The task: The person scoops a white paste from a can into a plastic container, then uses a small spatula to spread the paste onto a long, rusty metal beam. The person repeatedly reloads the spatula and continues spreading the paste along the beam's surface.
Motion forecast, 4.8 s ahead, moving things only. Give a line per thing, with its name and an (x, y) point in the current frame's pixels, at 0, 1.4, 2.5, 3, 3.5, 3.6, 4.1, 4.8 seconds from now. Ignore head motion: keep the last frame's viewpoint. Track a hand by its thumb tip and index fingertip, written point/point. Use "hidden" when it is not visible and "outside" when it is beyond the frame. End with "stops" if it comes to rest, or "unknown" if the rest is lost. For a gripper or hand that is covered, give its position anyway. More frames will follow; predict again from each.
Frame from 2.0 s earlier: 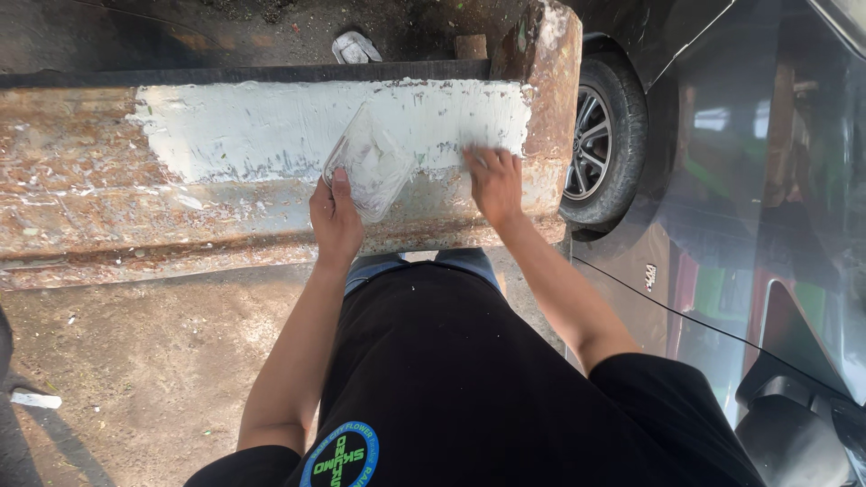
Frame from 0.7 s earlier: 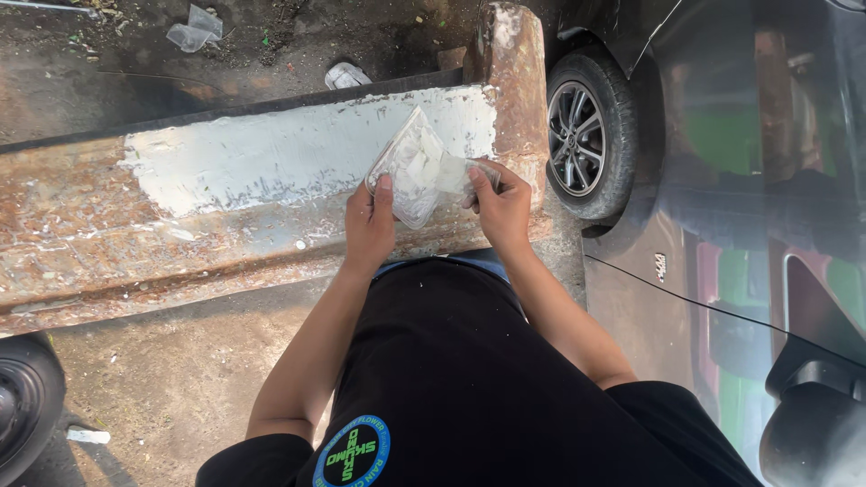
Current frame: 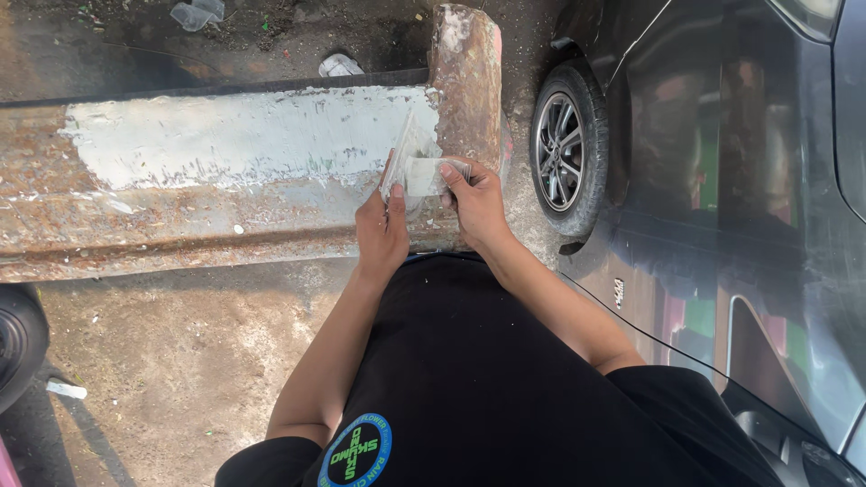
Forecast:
clear plastic container: (398, 157) (288, 164) (285, 158) (309, 164) (348, 166) (361, 163) (385, 155) (359, 154)
small plastic spatula: (429, 176) (407, 195) (409, 144) (436, 135) (459, 191) (452, 165) (422, 175) (388, 164)
left hand: (396, 187)/(393, 156) (266, 184)/(272, 165) (259, 178)/(275, 162) (278, 179)/(300, 171) (317, 182)/(330, 166) (330, 181)/(346, 167) (370, 180)/(385, 164) (369, 192)/(347, 149)
right hand: (444, 168)/(437, 164) (421, 198)/(403, 183) (416, 154)/(399, 139) (448, 162)/(430, 143) (453, 189)/(450, 178) (461, 168)/(458, 159) (432, 175)/(431, 166) (396, 162)/(395, 155)

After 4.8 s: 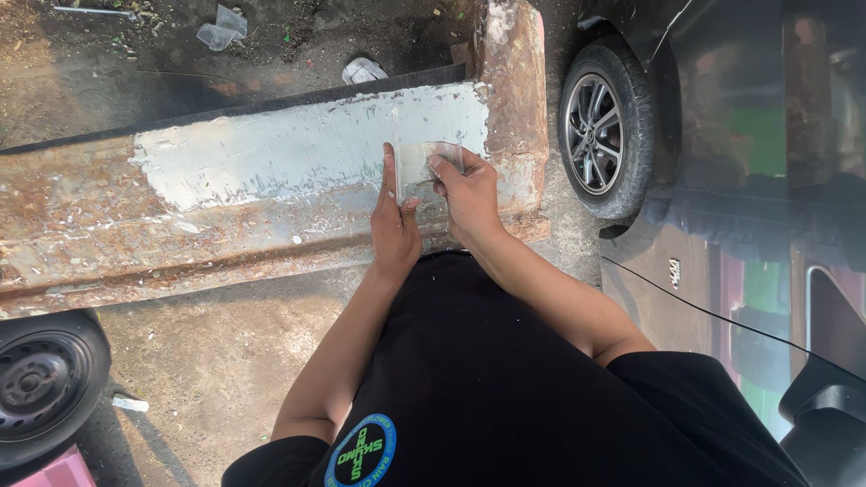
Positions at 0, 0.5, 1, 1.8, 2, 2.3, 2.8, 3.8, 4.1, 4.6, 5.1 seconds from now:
clear plastic container: (399, 156) (370, 168) (357, 174) (360, 167) (365, 161) (360, 162) (356, 158) (382, 158) (392, 162) (417, 152) (412, 160)
small plastic spatula: (425, 162) (504, 144) (483, 183) (482, 159) (464, 155) (478, 178) (476, 186) (486, 114) (487, 184) (457, 148) (449, 154)
left hand: (412, 192)/(386, 151) (344, 191)/(348, 173) (324, 201)/(323, 174) (327, 193)/(332, 169) (329, 187)/(342, 165) (323, 188)/(338, 163) (321, 189)/(336, 165) (339, 181)/(359, 163) (351, 174)/(375, 161) (401, 174)/(413, 166) (407, 175)/(399, 144)
right hand: (433, 159)/(431, 153) (497, 144)/(497, 139) (495, 204)/(475, 189) (489, 170)/(475, 153) (473, 172)/(458, 154) (487, 194)/(472, 178) (484, 200)/(468, 183) (491, 125)/(473, 113) (496, 187)/(485, 176) (476, 148)/(472, 137) (468, 153)/(463, 141)

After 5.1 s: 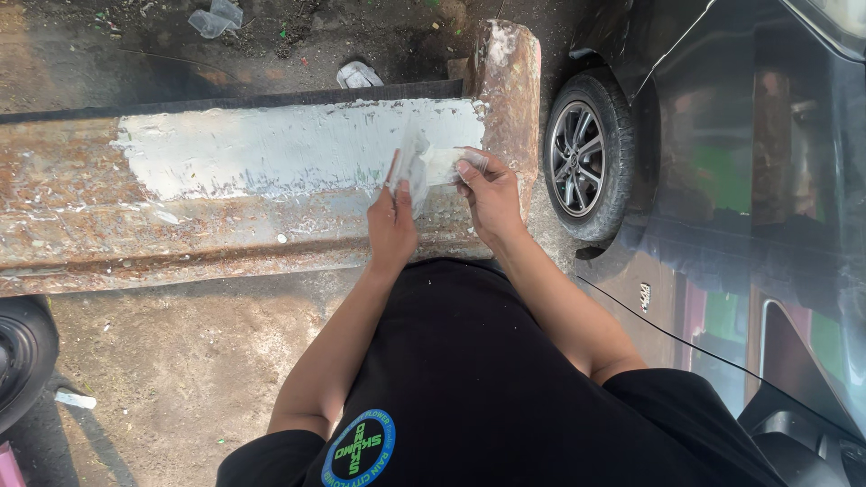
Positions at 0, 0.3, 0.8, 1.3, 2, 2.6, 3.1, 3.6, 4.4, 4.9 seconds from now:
clear plastic container: (409, 168) (370, 162) (369, 166) (379, 168) (375, 166) (369, 167) (370, 159) (365, 159) (344, 168) (353, 169)
small plastic spatula: (444, 165) (501, 141) (494, 161) (482, 136) (471, 124) (471, 149) (475, 136) (485, 155) (431, 111) (450, 127)
left hand: (403, 182)/(397, 151) (354, 179)/(361, 167) (352, 181)/(363, 173) (360, 182)/(370, 171) (352, 182)/(362, 167) (344, 180)/(357, 167) (345, 176)/(357, 163) (341, 174)/(355, 163) (313, 190)/(330, 174) (321, 182)/(341, 171)
right hand: (463, 166)/(458, 154) (511, 140)/(509, 128) (503, 175)/(485, 164) (490, 162)/(471, 140) (473, 148)/(456, 130) (475, 165)/(458, 149) (483, 161)/(464, 140) (486, 183)/(472, 163) (432, 125)/(419, 107) (451, 143)/(440, 122)

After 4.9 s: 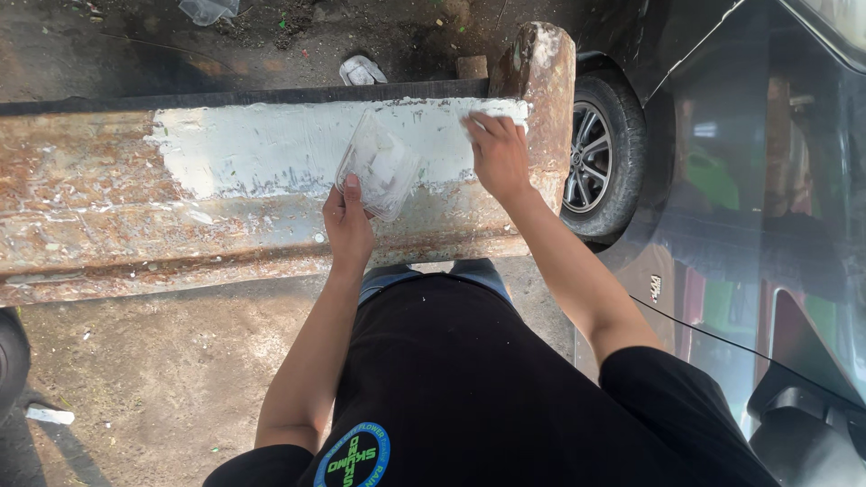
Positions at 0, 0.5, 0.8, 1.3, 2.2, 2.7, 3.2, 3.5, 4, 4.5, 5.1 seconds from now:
clear plastic container: (379, 165) (376, 157) (397, 161) (429, 155) (431, 176) (436, 168) (411, 193) (373, 185) (367, 185) (364, 181) (352, 178)
small plastic spatula: (472, 123) (467, 193) (472, 158) (446, 177) (467, 150) (449, 147) (461, 142) (488, 109) (444, 175) (450, 138) (444, 124)
left hand: (348, 178)/(364, 167) (341, 169)/(359, 160) (364, 174)/(379, 165) (418, 195)/(425, 171) (407, 195)/(420, 183) (438, 203)/(431, 163) (412, 218)/(408, 182) (369, 212)/(359, 181) (358, 209)/(346, 177) (352, 203)/(341, 169) (336, 199)/(326, 167)
right hand: (473, 139)/(462, 119) (467, 199)/(459, 188) (485, 159)/(483, 146) (460, 174)/(455, 162) (480, 147)/(475, 139) (463, 147)/(458, 143) (465, 132)/(461, 127) (497, 104)/(492, 100) (455, 185)/(439, 174) (460, 158)/(438, 144) (454, 147)/(435, 127)

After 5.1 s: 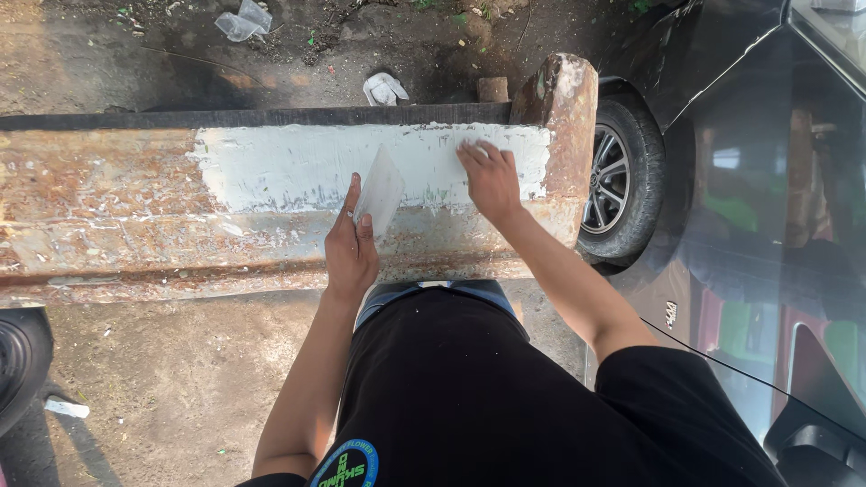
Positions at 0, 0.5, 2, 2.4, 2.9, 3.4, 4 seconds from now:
clear plastic container: (380, 193) (380, 188) (394, 178) (431, 186) (458, 191) (464, 189) (466, 196)
small plastic spatula: (468, 142) (495, 147) (466, 179) (506, 201) (498, 182) (483, 186) (505, 149)
left hand: (364, 213)/(356, 182) (359, 207)/(355, 175) (362, 198)/(377, 184) (403, 199)/(414, 187) (430, 202)/(440, 190) (445, 206)/(446, 178) (454, 224)/(455, 194)
right hand: (477, 165)/(459, 145) (490, 169)/(481, 151) (472, 199)/(450, 184) (515, 204)/(513, 193) (514, 182)/(516, 174) (501, 182)/(501, 173) (523, 150)/(524, 140)

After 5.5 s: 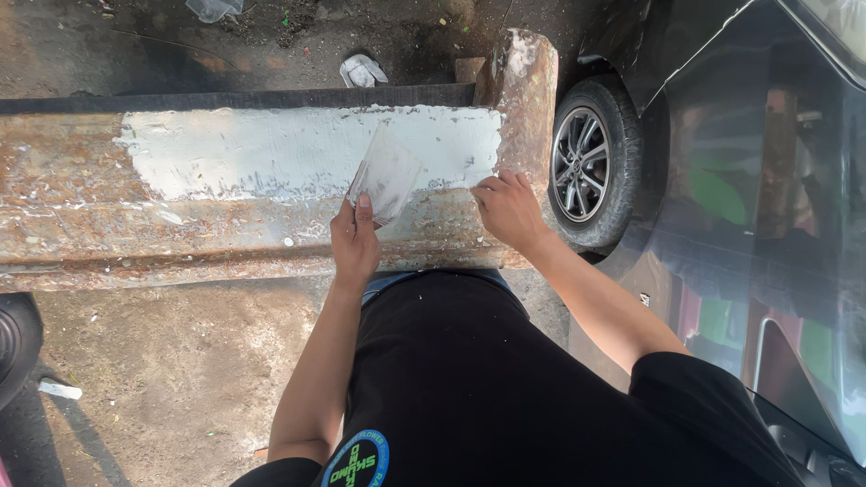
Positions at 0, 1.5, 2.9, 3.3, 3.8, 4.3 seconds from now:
clear plastic container: (383, 177) (355, 165) (296, 205) (386, 216) (322, 253) (217, 282)
small plastic spatula: (482, 187) (446, 176) (446, 212) (473, 192) (412, 222) (310, 235)
left hand: (364, 195)/(374, 184) (323, 189)/(341, 176) (251, 229)/(269, 206) (338, 236)/(358, 219) (296, 293)/(305, 262) (201, 323)/(212, 305)
right hand: (483, 197)/(477, 189) (449, 205)/(441, 190) (453, 226)/(447, 215) (485, 202)/(481, 193) (426, 233)/(423, 225) (323, 247)/(322, 239)

